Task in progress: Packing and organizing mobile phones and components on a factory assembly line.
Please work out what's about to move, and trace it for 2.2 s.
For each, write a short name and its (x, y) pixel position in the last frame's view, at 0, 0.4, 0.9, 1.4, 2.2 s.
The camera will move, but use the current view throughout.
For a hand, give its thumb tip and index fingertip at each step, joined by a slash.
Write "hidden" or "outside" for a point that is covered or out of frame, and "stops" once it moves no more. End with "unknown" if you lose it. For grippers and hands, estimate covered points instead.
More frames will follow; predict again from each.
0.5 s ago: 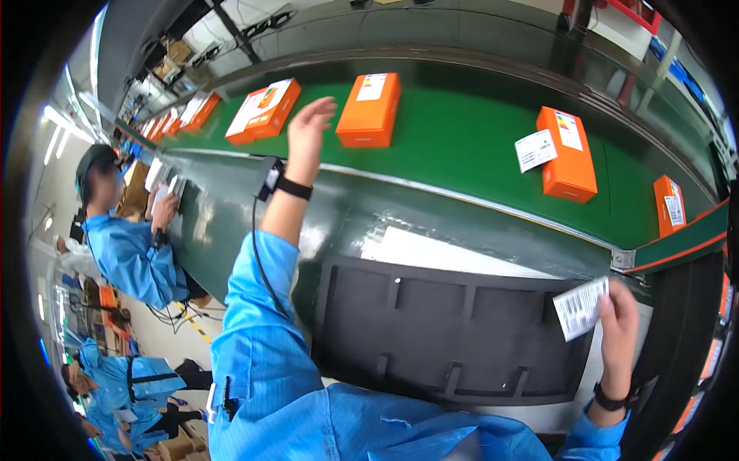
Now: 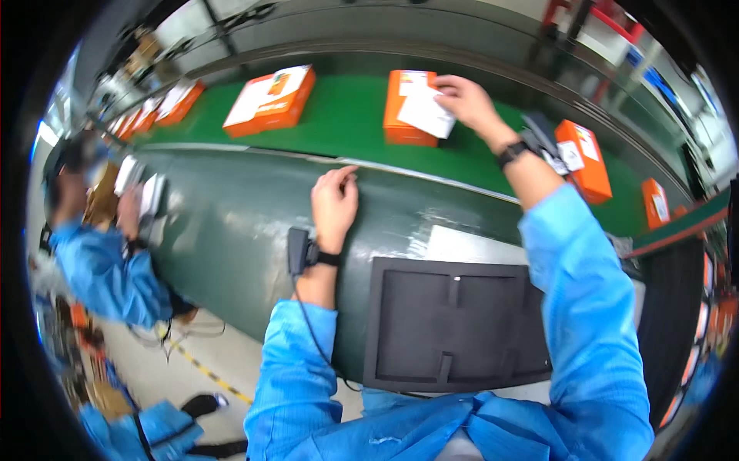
white barcode label: (567, 157) (569, 168) (571, 180) (604, 168) (604, 168)
black foam tray: (485, 325) (485, 325) (485, 325) (485, 325) (493, 437)
left hand: (341, 181)/(347, 168) (340, 184)/(347, 173) (331, 185)/(338, 174) (356, 290)/(341, 248) (508, 439)/(542, 437)
right hand: (433, 99)/(432, 83) (559, 160)/(547, 141) (572, 181)/(563, 165) (609, 179)/(627, 162) outside

